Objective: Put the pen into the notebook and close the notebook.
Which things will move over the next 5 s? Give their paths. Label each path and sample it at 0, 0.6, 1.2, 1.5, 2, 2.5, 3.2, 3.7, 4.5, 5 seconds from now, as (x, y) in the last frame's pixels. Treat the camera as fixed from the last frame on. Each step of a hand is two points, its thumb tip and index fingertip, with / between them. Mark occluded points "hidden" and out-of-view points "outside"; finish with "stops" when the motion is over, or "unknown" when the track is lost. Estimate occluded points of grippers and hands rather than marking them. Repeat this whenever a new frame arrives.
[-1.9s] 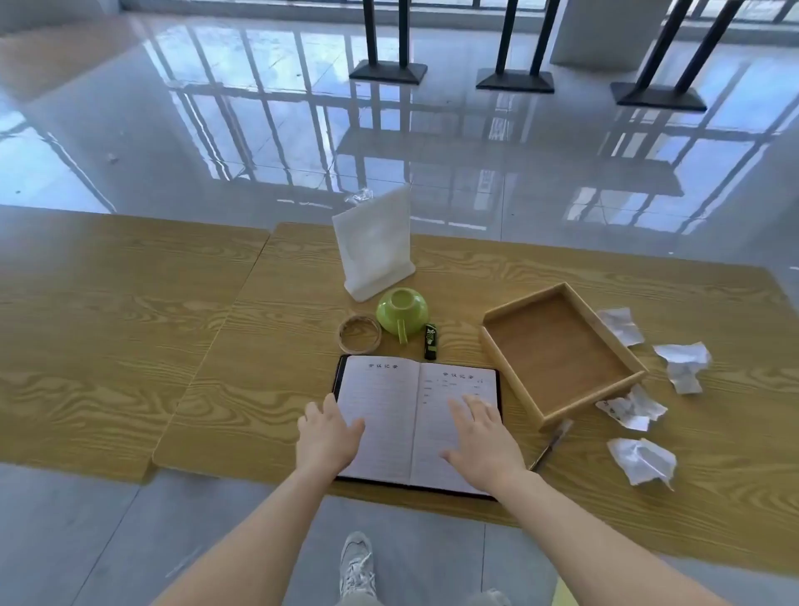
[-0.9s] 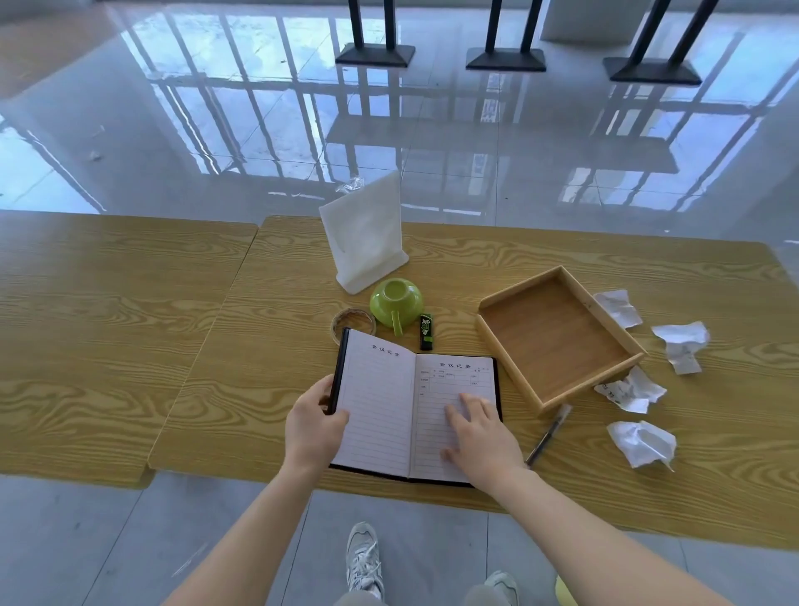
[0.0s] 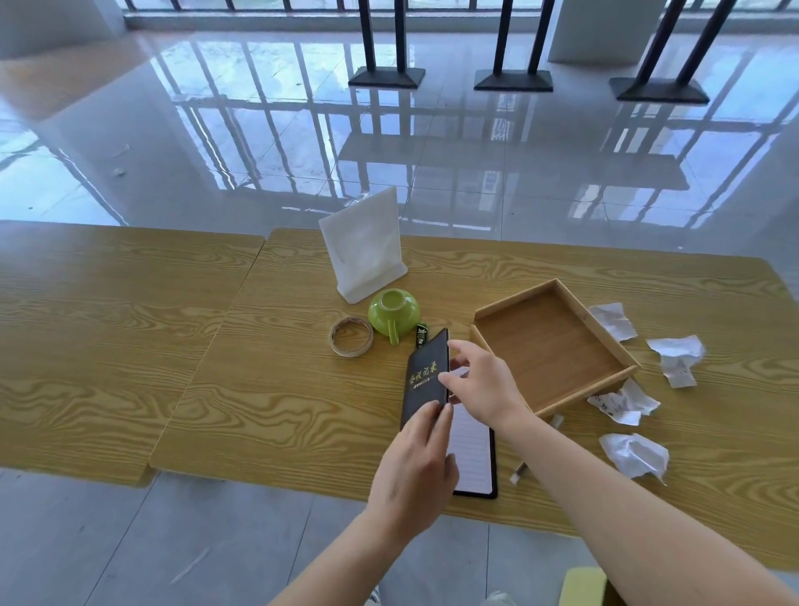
black notebook: (439, 419) (452, 419) (460, 418) (460, 418) (460, 418) (449, 418) (457, 422) (420, 417) (435, 421) (445, 418)
black pen with clear cap: (533, 452) (533, 452) (533, 452) (547, 445) (567, 455) (578, 460) (522, 439) (426, 418) hidden hidden
left hand: (445, 457)/(449, 406) (469, 493)/(480, 455) (473, 481)/(470, 444) (496, 448)/(467, 404) (480, 459)/(456, 402) (469, 453)/(455, 404) (420, 411)/(435, 390) (366, 405)/(384, 365) (406, 417)/(418, 380) (442, 425)/(447, 391)
right hand: (441, 372)/(445, 341) (489, 403)/(480, 384) (529, 422)/(528, 418) (548, 427)/(563, 441) (552, 437)/(566, 442) (562, 443)/(568, 443) (509, 424)/(509, 424) (425, 399)/(426, 404) (486, 418)/(477, 411) (490, 406)/(479, 411)

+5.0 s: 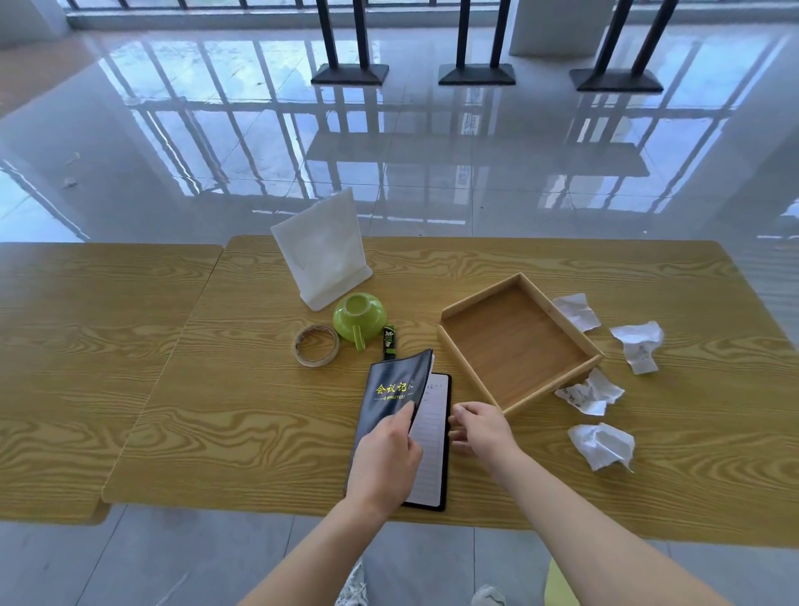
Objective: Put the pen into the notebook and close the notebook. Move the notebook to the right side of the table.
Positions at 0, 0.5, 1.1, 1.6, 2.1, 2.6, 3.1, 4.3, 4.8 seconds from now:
black notebook: (399, 431) (401, 429) (405, 432) (405, 438) (406, 430) (431, 404) (522, 390) (733, 385) (727, 375)
left hand: (407, 433)/(412, 397) (447, 463)/(435, 432) (393, 447)/(373, 407) (399, 455)/(363, 402) (398, 450)/(361, 393) (420, 421)/(389, 362) (503, 400)/(489, 330) (759, 407)/(728, 352) (762, 428)/(767, 374)
right hand: (458, 407)/(447, 413) (448, 397)/(444, 418) (434, 426)/(447, 413) (433, 426)/(444, 417) (436, 417)/(438, 412) (464, 395)/(468, 393) (563, 394)/(574, 390) (783, 375)/(785, 368) (788, 411)/(771, 381)

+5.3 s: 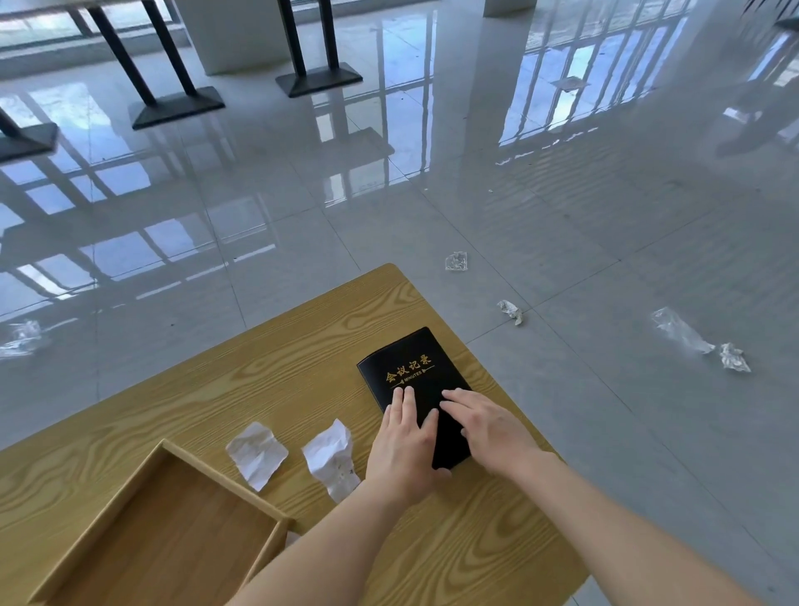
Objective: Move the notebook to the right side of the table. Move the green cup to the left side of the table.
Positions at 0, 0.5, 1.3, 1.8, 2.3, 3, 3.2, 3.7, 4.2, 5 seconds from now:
black notebook: (424, 400) (415, 372) (413, 360) (419, 344) (419, 344) (419, 344) (419, 344) hidden hidden hidden
left hand: (449, 466)/(433, 402) (444, 429)/(427, 370) (440, 417)/(418, 358) (345, 439)/(326, 382) (146, 594)/(88, 530) outside outside outside outside outside
right hand: (466, 423)/(442, 393) (456, 388)/(433, 364) (451, 380)/(432, 356) (384, 408)/(371, 373) (212, 520)/(189, 478) outside outside outside outside outside

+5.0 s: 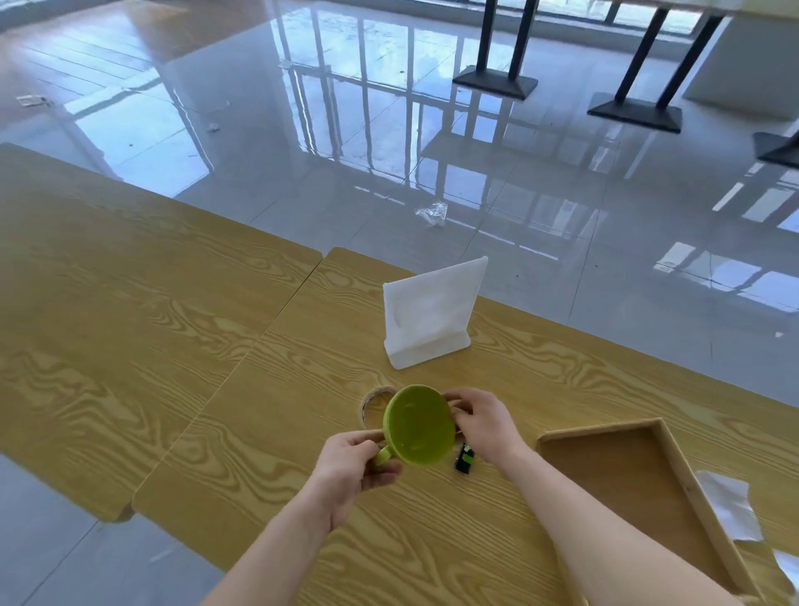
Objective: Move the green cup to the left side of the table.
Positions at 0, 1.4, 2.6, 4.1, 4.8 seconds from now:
green cup: (418, 425) (328, 473) (210, 424) (205, 420) (205, 420)
left hand: (373, 452)/(392, 441) (303, 523)/(295, 511) (187, 467)/(181, 460) (248, 435)/(247, 403) (387, 434)/(374, 388)
right hand: (455, 408)/(439, 399) (358, 472)/(358, 454) (237, 417)/(235, 402) (326, 417)/(331, 402) (549, 513)/(566, 488)

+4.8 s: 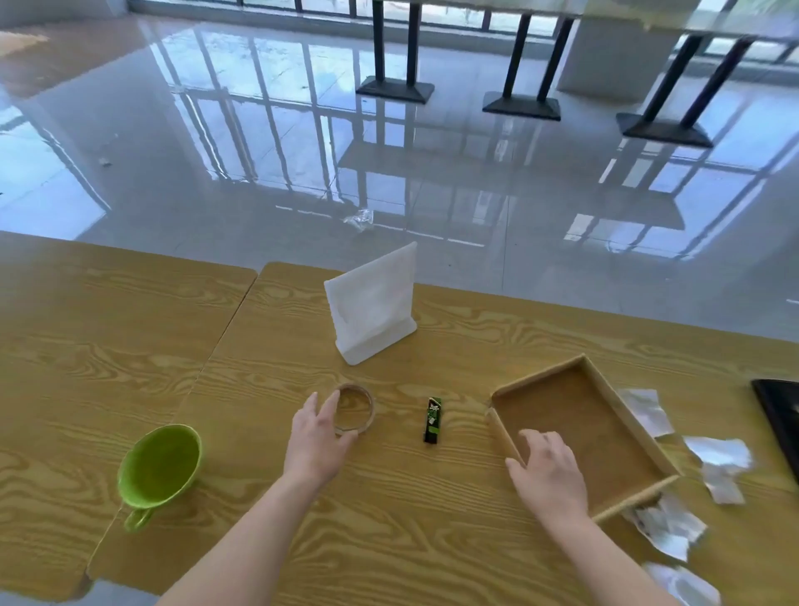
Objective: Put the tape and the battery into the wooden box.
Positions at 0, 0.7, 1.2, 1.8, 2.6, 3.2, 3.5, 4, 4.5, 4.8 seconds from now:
roll of tape: (350, 409) (390, 418) (396, 410) (396, 410) (376, 408) (333, 397) (312, 379) (288, 351) (281, 342) (281, 342)
black and green battery: (432, 420) (432, 420) (432, 420) (432, 420) (410, 411) (366, 393) (345, 372) (319, 341) (310, 333) (310, 333)
wooden box: (582, 440) (537, 450) (521, 447) (517, 443) (497, 435) (450, 412) (426, 390) (396, 353) (388, 340) (383, 344)
white sign stand: (372, 304) (372, 304) (372, 304) (373, 302) (335, 354) (286, 346) (266, 328) (243, 298) (239, 286) (232, 283)
left hand: (354, 427)/(333, 387) (399, 439)/(385, 395) (381, 413)/(373, 367) (339, 297)/(336, 278) (298, 369)/(303, 351) (252, 367)/(254, 345) (233, 343)/(234, 322) (204, 305)/(205, 287) (202, 292)/(199, 274) (187, 279)/(187, 267)
right hand: (510, 455)/(520, 431) (458, 443)/(461, 435) (439, 435)/(447, 424) (434, 427)/(442, 417) (416, 423)/(419, 424) (373, 402)/(377, 405) (352, 381)/(355, 383) (326, 346)/(329, 348) (315, 333)/(323, 333) (275, 275)/(287, 266)

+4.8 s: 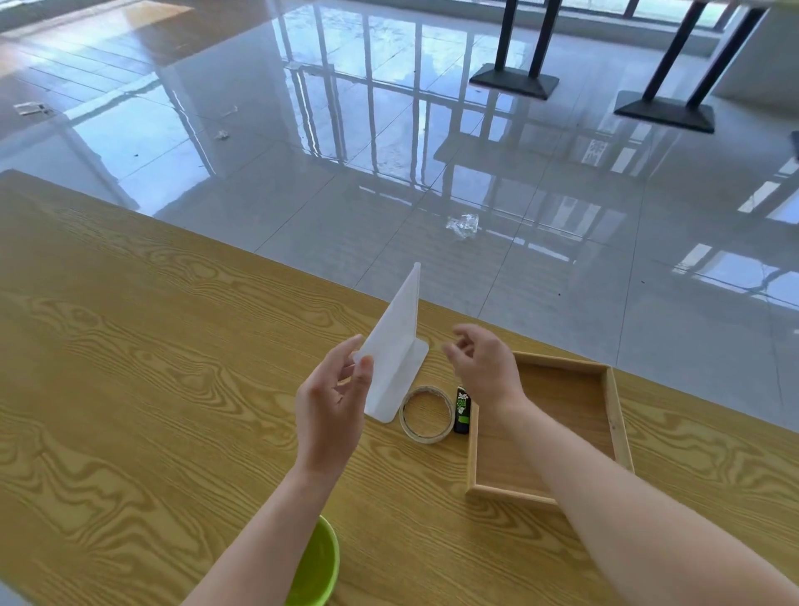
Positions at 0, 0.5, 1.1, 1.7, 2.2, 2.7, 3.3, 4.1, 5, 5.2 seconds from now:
roll of tape: (427, 414) (427, 414) (427, 414) (427, 414) (427, 414) (429, 413) (430, 411) (433, 409) (529, 409) (533, 418)
black and green battery: (462, 410) (462, 410) (462, 410) (462, 410) (462, 410) (459, 413) (458, 411) (491, 401) stops
white sign stand: (393, 345) (398, 337) (400, 323) (402, 322) (398, 321) stops
left hand: (366, 356)/(363, 336) (364, 347)/(365, 329) (370, 333)/(366, 314) (371, 330)/(368, 314) (371, 331)/(358, 309) (444, 436)/(422, 380) (445, 430)/(417, 378) (455, 430)/(414, 371) (517, 426)/(487, 368) (486, 427)/(466, 396)
right hand: (444, 344)/(454, 328) (399, 262)/(409, 251) (399, 247)/(403, 245) (401, 247)/(403, 244) (426, 279)/(438, 276) (452, 422)/(456, 393) (456, 416)/(460, 389) (491, 418)/(487, 370) (551, 405)/(552, 391) (557, 408)/(556, 394)

